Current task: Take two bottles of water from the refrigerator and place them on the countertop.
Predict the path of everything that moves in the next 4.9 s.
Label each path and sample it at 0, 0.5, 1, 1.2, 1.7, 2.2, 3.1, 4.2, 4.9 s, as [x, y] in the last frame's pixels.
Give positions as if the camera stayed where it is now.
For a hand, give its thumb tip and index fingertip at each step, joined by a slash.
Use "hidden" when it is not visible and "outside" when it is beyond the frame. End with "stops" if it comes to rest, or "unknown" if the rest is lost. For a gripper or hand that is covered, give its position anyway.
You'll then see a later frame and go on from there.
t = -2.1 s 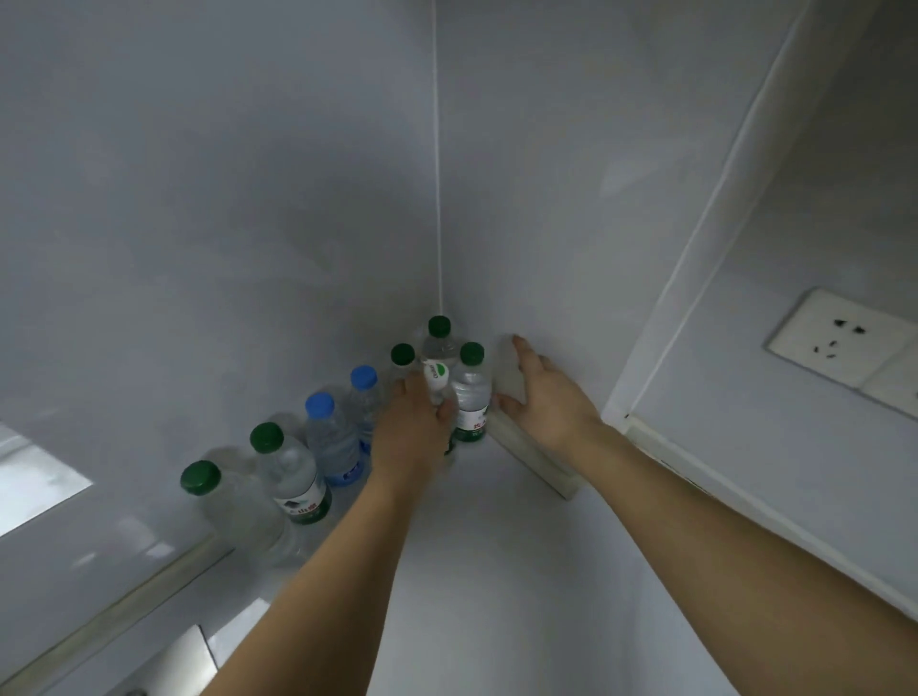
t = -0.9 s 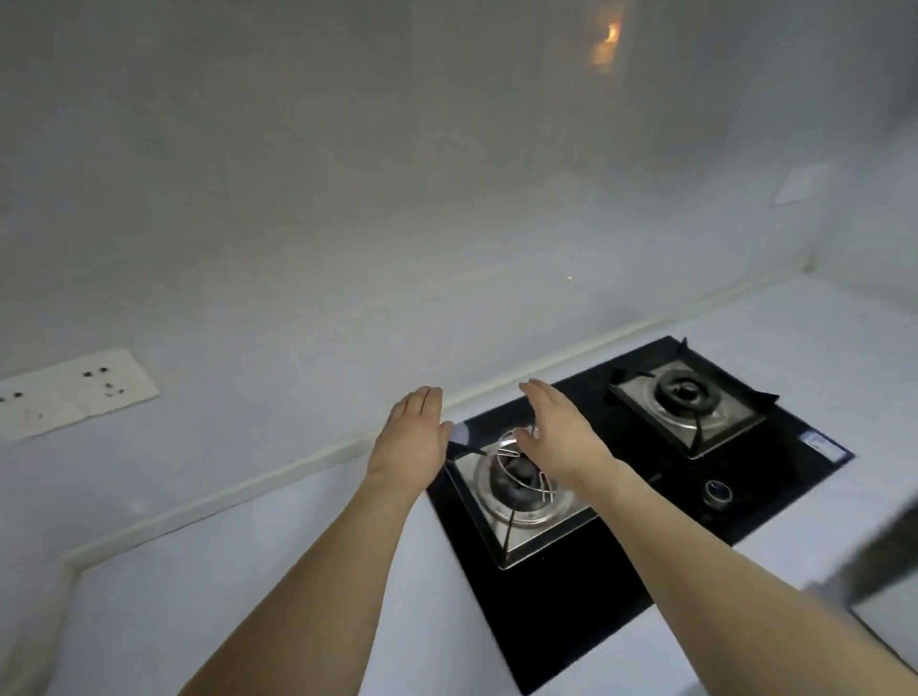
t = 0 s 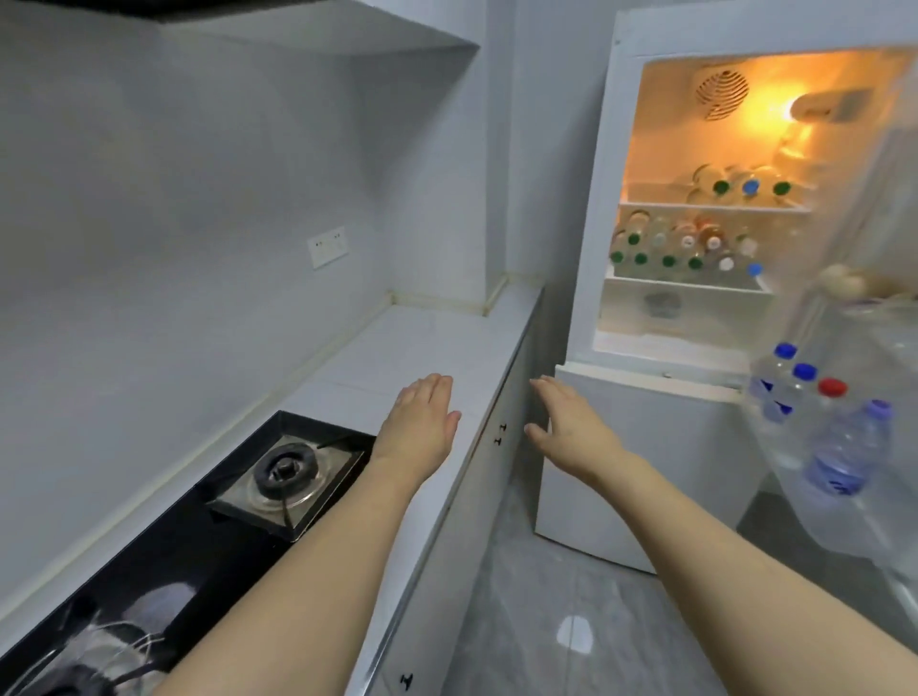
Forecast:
green-capped water bottle: [710, 181] [710, 181] [710, 181] [710, 181] [710, 181] [710, 181] [707, 175] [702, 176] [678, 170]
blue-capped water bottle: [742, 182] [742, 182] [742, 182] [742, 182] [742, 182] [742, 182] [737, 176] [738, 171] [722, 159]
left hand: [453, 407]/[446, 375] [560, 307]/[554, 284] [626, 224]/[625, 207] [654, 197]/[655, 187] [705, 166]/[703, 155] [718, 173]/[711, 173] [717, 181]/[695, 192] [711, 181]/[694, 194] [677, 148]/[668, 158]
right hand: [529, 423]/[535, 377] [615, 324]/[622, 292] [664, 246]/[674, 224] [693, 218]/[698, 198] [735, 182]/[744, 170] [747, 188]/[749, 182] [736, 185]/[760, 164] [738, 174]/[753, 168] [739, 137]/[752, 135]

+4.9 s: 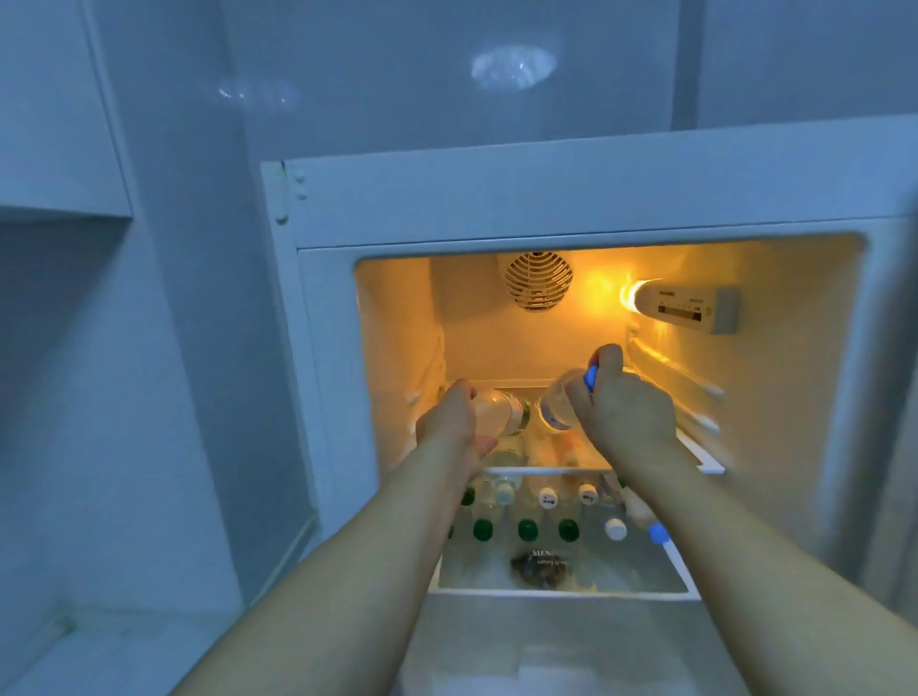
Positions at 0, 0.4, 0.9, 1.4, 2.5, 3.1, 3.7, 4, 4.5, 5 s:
green-capped water bottle: [496, 413] [425, 482] outside hidden hidden hidden hidden hidden hidden hidden
blue-capped water bottle: [564, 400] [542, 481] outside hidden hidden hidden hidden hidden hidden hidden
left hand: [481, 390]/[472, 400] [358, 425]/[355, 443] outside unknown
right hand: [582, 369]/[602, 363] [553, 367]/[577, 354] outside unknown

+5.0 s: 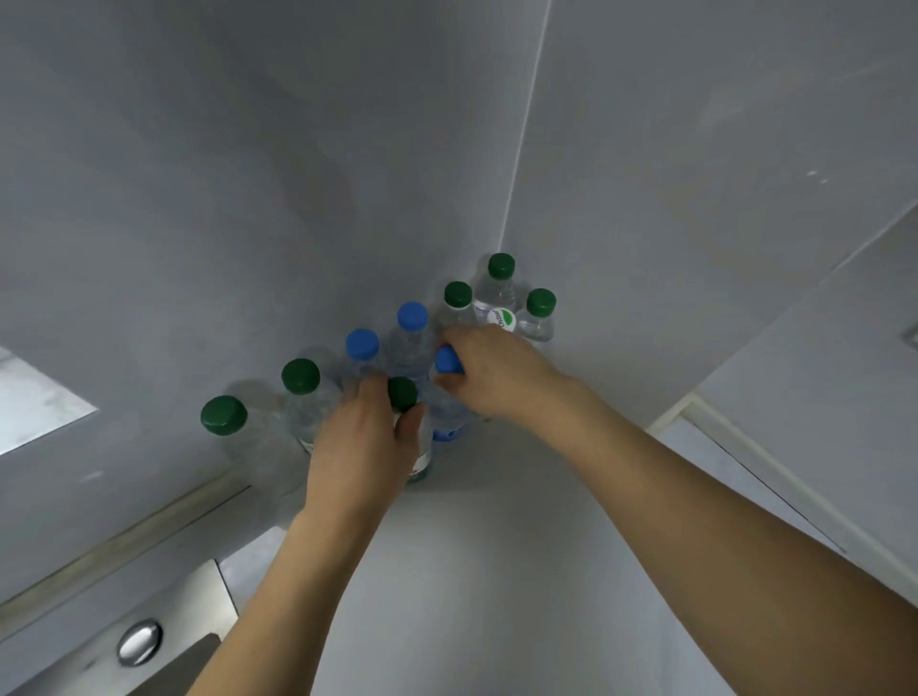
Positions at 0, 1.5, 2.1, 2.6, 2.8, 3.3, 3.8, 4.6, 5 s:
left hand: [415, 397]/[390, 394] [592, 434]/[587, 382] outside outside unknown
right hand: [442, 368]/[453, 362] [671, 488]/[694, 410] outside unknown

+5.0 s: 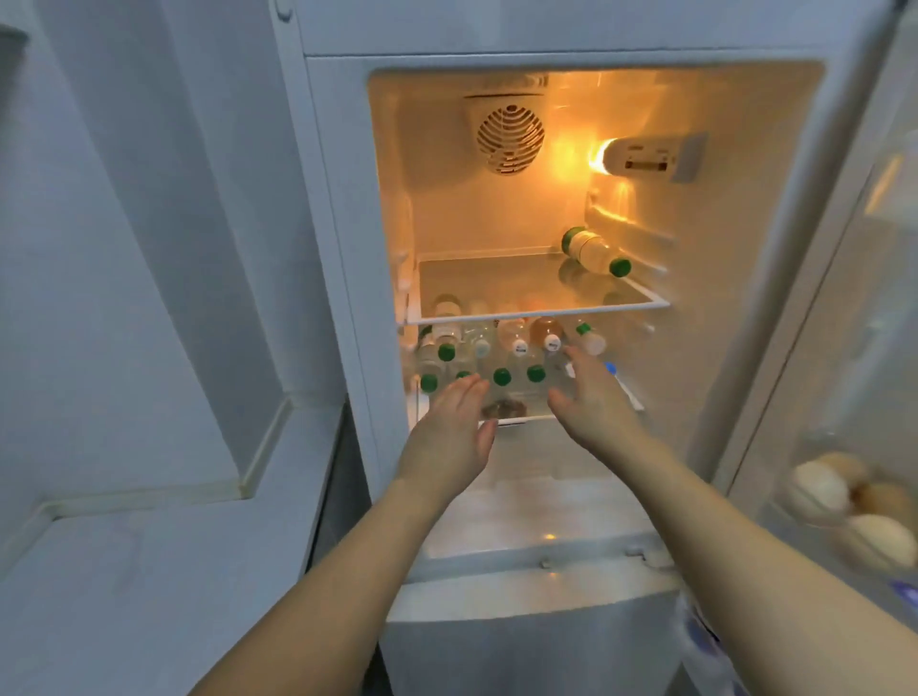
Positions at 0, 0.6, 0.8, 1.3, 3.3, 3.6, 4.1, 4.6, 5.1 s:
green-capped water bottle: [594, 253] [594, 253] [594, 253] [590, 247] [507, 350] [437, 582] outside outside hidden
white-capped bottle with red lettering: [515, 337] [515, 337] [515, 337] [511, 320] [431, 478] outside outside outside hidden
left hand: [492, 419]/[484, 378] [534, 363]/[517, 352] [529, 354]/[521, 357] [526, 328]/[522, 349] [387, 467]/[399, 493] [312, 638]/[286, 687] outside outside unknown
right hand: [555, 390]/[552, 353] [601, 285]/[627, 251] [596, 273]/[609, 246] [597, 260]/[614, 272] [528, 273]/[557, 291] [394, 466]/[455, 461] outside outside unknown

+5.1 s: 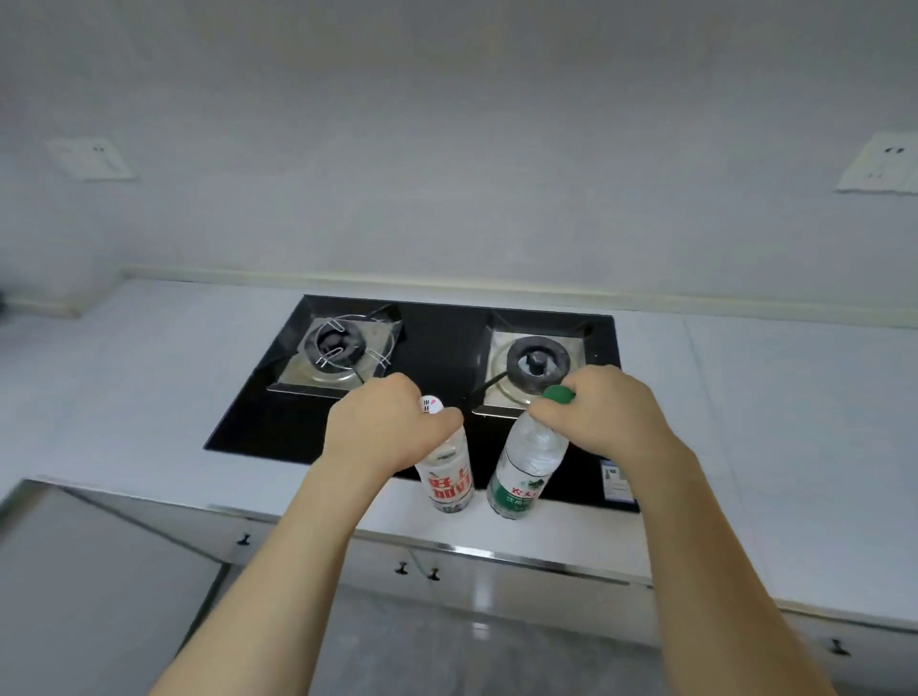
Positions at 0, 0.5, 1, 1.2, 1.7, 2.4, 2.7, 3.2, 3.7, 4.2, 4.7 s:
green-capped water bottle: [528, 459] [274, 441] [136, 422] [119, 395] [48, 329] outside outside outside outside stops
white-capped bottle with red lettering: [446, 465] [200, 467] [30, 456] [28, 434] outside outside outside outside outside outside outside
left hand: [448, 406]/[403, 422] [137, 409]/[86, 446] outside outside outside outside outside outside outside outside outside
right hand: [533, 401]/[580, 414] [257, 387]/[290, 399] [98, 369]/[137, 375] [78, 346]/[119, 350] [19, 288]/[48, 286] outside outside outside outside outside outside

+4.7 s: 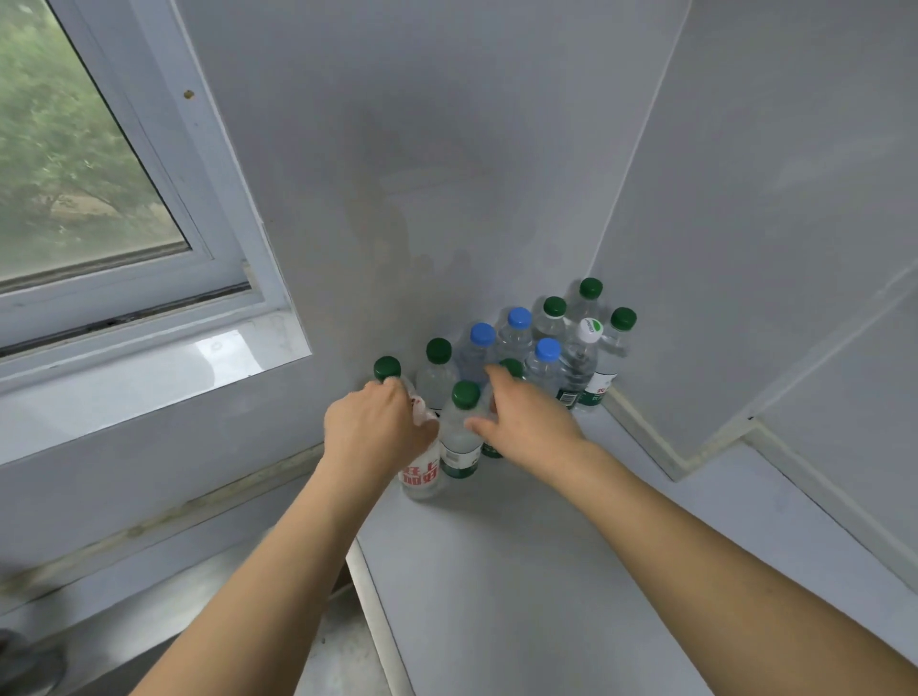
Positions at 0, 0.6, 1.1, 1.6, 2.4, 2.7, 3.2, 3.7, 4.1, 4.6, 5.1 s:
left hand: [429, 402]/[396, 404] [671, 415]/[671, 370] outside unknown
right hand: [465, 416]/[485, 372] [746, 479]/[774, 421] outside unknown

